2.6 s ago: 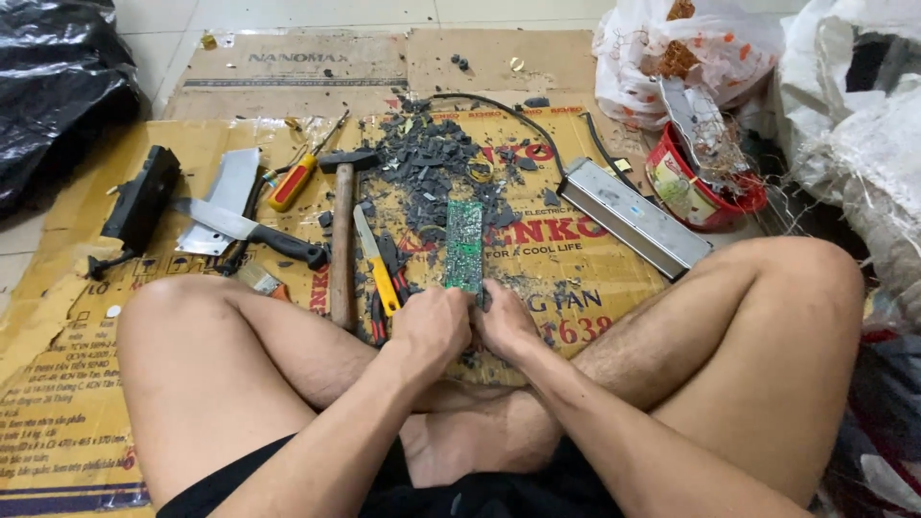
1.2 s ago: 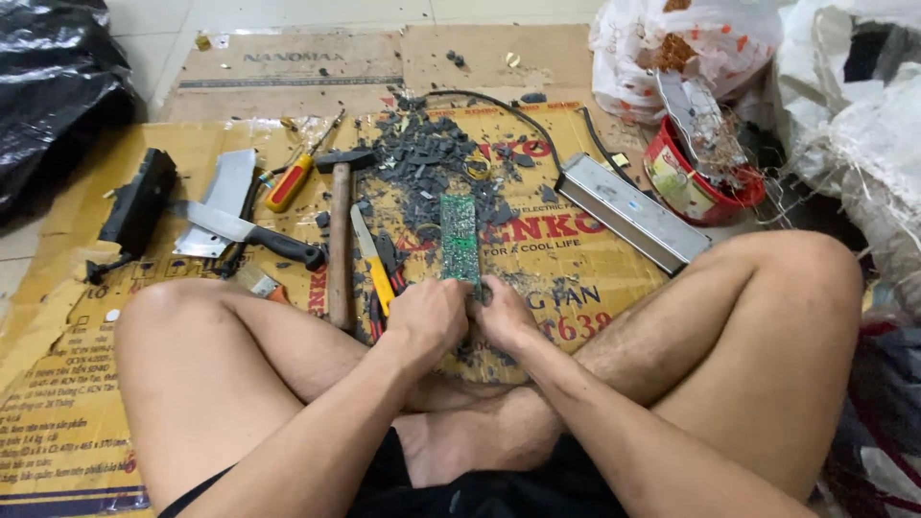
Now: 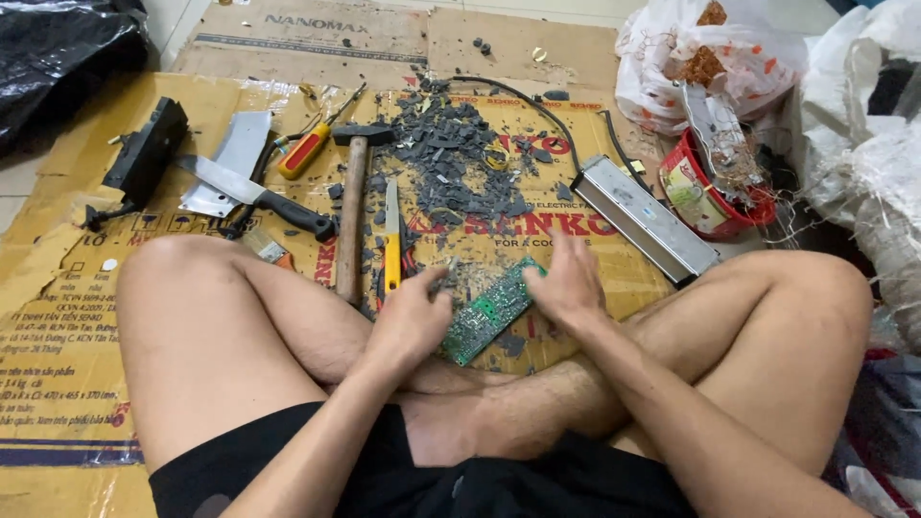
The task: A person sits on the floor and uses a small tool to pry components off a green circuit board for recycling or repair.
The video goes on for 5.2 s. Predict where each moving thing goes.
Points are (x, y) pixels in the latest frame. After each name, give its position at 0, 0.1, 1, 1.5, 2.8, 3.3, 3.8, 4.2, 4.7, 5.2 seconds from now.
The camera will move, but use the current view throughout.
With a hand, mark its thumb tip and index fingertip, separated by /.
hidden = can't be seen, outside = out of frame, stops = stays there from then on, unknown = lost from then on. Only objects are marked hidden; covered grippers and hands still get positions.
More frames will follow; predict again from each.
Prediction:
green circuit board: (491, 312) (496, 304) (511, 303) (517, 290) (512, 301) (507, 309) (523, 293) (526, 296) (520, 290) (504, 291)
left hand: (452, 296)/(454, 274) (470, 305)/(478, 283) (491, 297)/(497, 303) (503, 302)/(501, 302) (509, 288)/(511, 287) (513, 281)/(513, 284) (518, 279)/(516, 284) (524, 273)/(527, 280) (504, 296)/(498, 299) (488, 303)/(490, 307)
right hand: (530, 275)/(542, 238) (494, 289)/(535, 256) (497, 306)/(537, 257) (498, 301)/(534, 263) (515, 295)/(534, 259) (524, 302)/(533, 257) (522, 299)/(536, 261) (525, 297)/(537, 265) (507, 299)/(538, 259) (490, 296)/(538, 250)

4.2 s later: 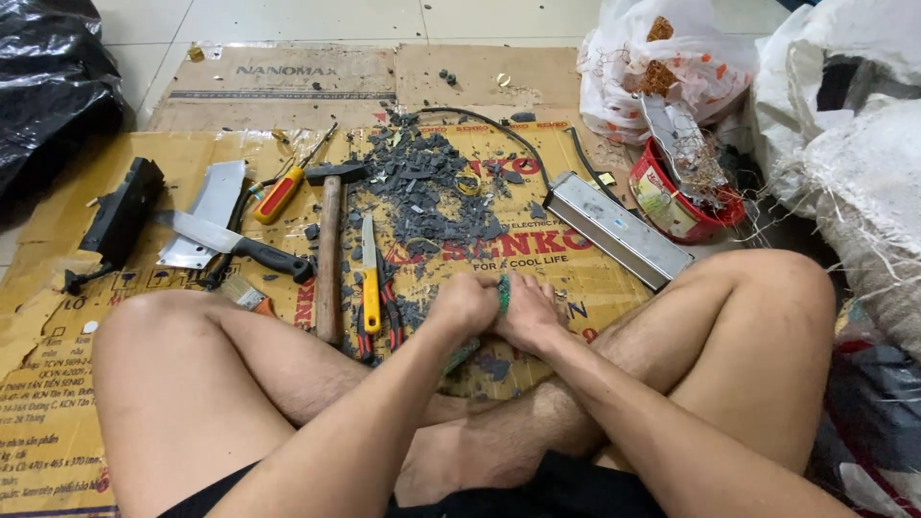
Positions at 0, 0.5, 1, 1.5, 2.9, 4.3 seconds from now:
green circuit board: (492, 317) (484, 312) (468, 314) (476, 316) (479, 316) (476, 309)
left hand: (487, 294)/(493, 300) (468, 320)/(465, 323) (452, 330)/(456, 333) (451, 332)/(459, 323) (476, 323)/(468, 327) (462, 320)/(466, 310)
right hand: (495, 317)/(505, 282) (476, 321)/(503, 278) (456, 321)/(501, 269) (459, 326)/(502, 270) (469, 319)/(501, 285) (466, 322)/(496, 273)

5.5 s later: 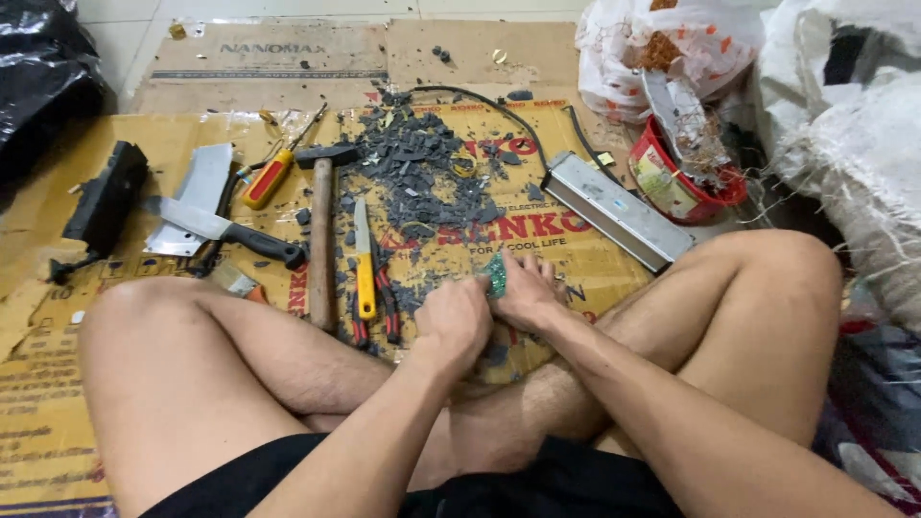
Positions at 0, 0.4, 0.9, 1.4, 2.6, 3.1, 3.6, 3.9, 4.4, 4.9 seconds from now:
green circuit board: (492, 292) (485, 287) (467, 278) (465, 274) (480, 309) (475, 311) (477, 288) (484, 297) (480, 318) (479, 317)
small amber-handled screwdriver: hidden (469, 296) (393, 316) (393, 316) (393, 316) (393, 316) (418, 310) hidden hidden hidden
orange-handled paintbrush: (240, 283) (240, 283) (240, 283) (256, 274) (356, 228) (390, 247) (366, 230) stops
yellow-handled knife: (364, 258) (364, 258) (360, 215) (380, 250) stops
left hand: (476, 296)/(484, 297) (473, 311)/(485, 302) (371, 254)/(368, 267) (318, 310)/(307, 299) (395, 232)/(392, 244) (400, 246)/(403, 240) (409, 333)/(397, 314) (432, 317)/(421, 327) (445, 318)/(462, 320) (448, 315)/(459, 316)
right hand: (480, 307)/(502, 259) (480, 301)/(508, 244) (464, 287)/(499, 322) (468, 299)/(479, 283) (496, 323)/(494, 314) (486, 315)/(495, 319) (483, 300)/(501, 277) (461, 312)/(501, 312) (450, 310)/(501, 287) (455, 311)/(496, 295)

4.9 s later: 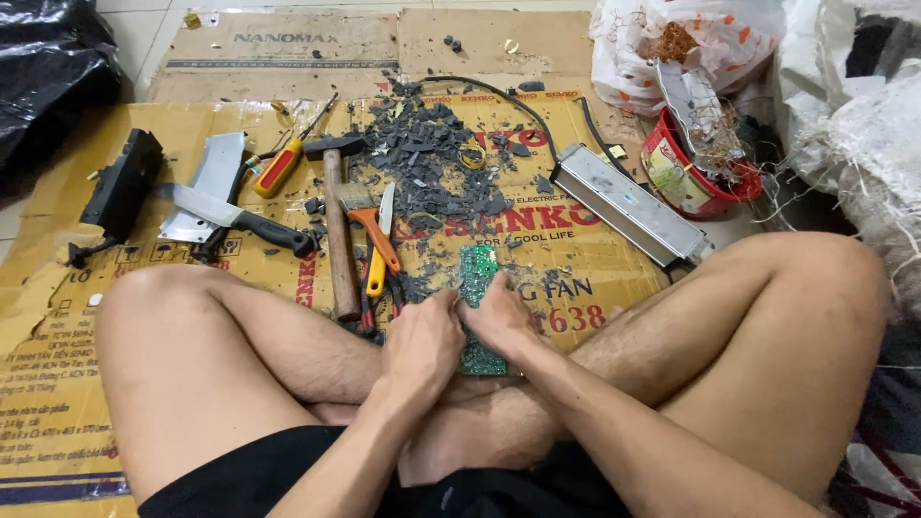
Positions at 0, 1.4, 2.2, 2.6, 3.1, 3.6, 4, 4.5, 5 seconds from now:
green circuit board: (481, 309) (480, 304) (480, 305) (480, 310) (479, 310) (479, 303) (482, 302) (482, 283) (466, 292)
left hand: (448, 307)/(460, 308) (446, 303)/(456, 291) (442, 292)/(453, 284) (446, 294)/(452, 286) (460, 294)/(464, 284) (462, 287)/(462, 281) (459, 301)/(465, 296) (419, 306)/(427, 286) (427, 307)/(434, 289)
right hand: (456, 303)/(498, 287) (456, 307)/(496, 288) (451, 302)/(495, 283) (462, 308)/(500, 281) (486, 293)/(496, 299) (500, 281)/(490, 300) (478, 295)/(499, 283) (485, 303)/(474, 286) (463, 330)/(481, 289)

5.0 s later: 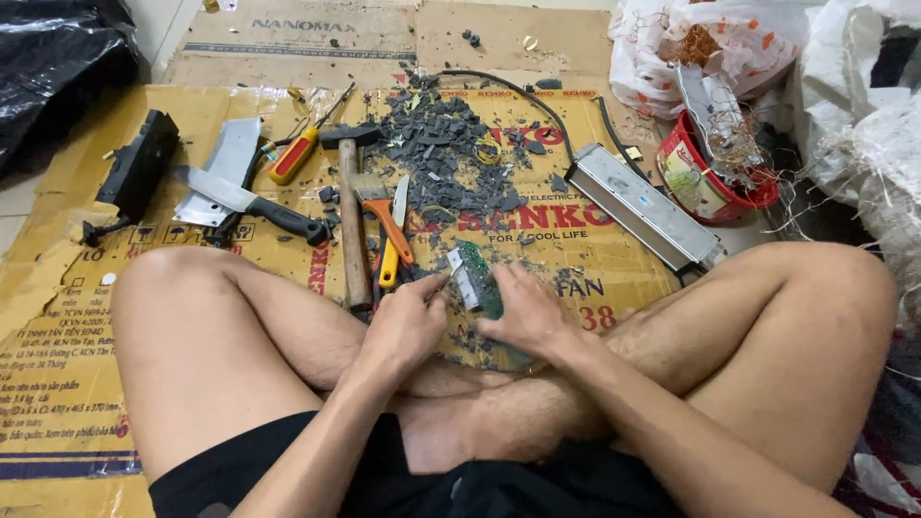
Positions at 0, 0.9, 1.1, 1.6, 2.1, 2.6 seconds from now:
green circuit board: (479, 285) (515, 292) (507, 304) (513, 302) (505, 293) (506, 296)
small amber-handled screwdriver: (443, 281) (464, 281) (455, 296) (470, 273) (483, 255) (473, 256)
left hand: (442, 297)/(448, 280) (457, 302)/(460, 292) (456, 303)/(465, 295) (463, 273)/(454, 281) (476, 257)/(465, 252) (476, 265)/(466, 249)
right hand: (475, 323)/(494, 283) (504, 274)/(512, 269) (494, 285)/(494, 279) (495, 301)/(502, 283) (485, 315)/(510, 277) (490, 313)/(514, 275)

